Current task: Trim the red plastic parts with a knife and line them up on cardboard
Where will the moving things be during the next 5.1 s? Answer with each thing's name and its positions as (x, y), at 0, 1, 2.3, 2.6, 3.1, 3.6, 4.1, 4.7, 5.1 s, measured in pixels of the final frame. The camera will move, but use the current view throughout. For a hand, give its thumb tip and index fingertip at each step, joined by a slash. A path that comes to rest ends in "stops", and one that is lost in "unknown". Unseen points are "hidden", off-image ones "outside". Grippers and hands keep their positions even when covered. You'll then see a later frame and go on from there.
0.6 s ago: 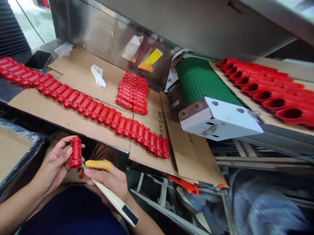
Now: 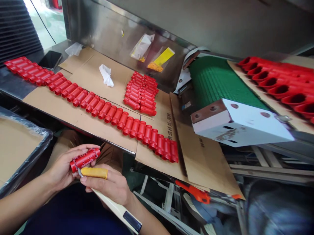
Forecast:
red plastic part: (85, 159) (85, 160) (86, 159) (87, 160) (88, 159) (87, 165) (86, 154) (80, 153) (81, 153)
knife with cream handle: (114, 206) (116, 205) (116, 204) (111, 213) (131, 196) (140, 196) (136, 190) (118, 197) (120, 197)
left hand: (89, 149)/(96, 147) (90, 150)/(95, 148) (91, 150)/(96, 147) (91, 151)/(96, 148) (90, 148)/(92, 142) (90, 156)/(94, 150) (85, 150)/(82, 138) (77, 153)/(72, 146) (78, 153)/(74, 146)
right hand: (85, 187)/(79, 180) (86, 186)/(80, 179) (87, 187)/(82, 180) (83, 184)/(78, 182) (101, 182)/(96, 175) (107, 191)/(103, 181) (107, 172)/(102, 164) (98, 174)/(94, 165) (100, 174)/(96, 165)

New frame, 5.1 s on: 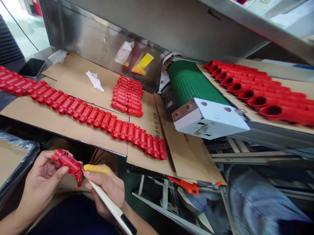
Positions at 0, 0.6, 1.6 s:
right hand: (89, 183)/(83, 175) (90, 188)/(86, 179) (107, 231)/(91, 224)

